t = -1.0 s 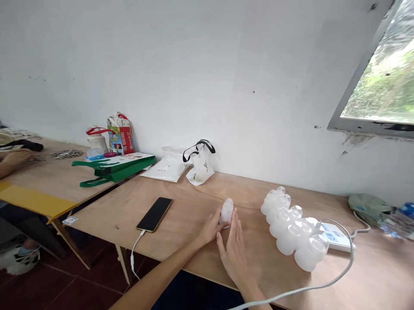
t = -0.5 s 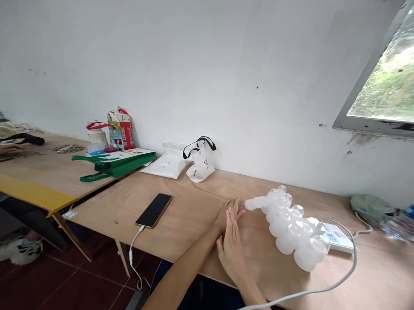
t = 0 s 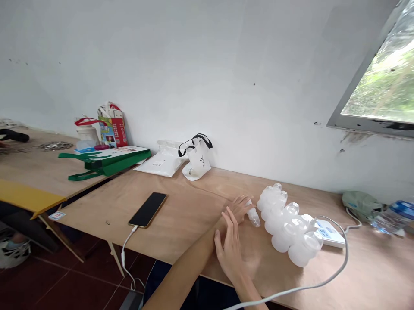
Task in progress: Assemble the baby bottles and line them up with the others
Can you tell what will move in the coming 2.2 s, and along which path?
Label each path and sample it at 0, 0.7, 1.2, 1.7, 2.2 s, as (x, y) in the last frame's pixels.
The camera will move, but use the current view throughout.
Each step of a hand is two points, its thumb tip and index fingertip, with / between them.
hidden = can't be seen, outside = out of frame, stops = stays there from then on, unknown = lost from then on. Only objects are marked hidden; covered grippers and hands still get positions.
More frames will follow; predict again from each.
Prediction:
translucent baby bottle with cap: hidden (245, 196) (248, 189) (252, 190) hidden
right hand: (221, 231)/(222, 212) (220, 231)/(214, 218) (228, 232)/(219, 216) stops

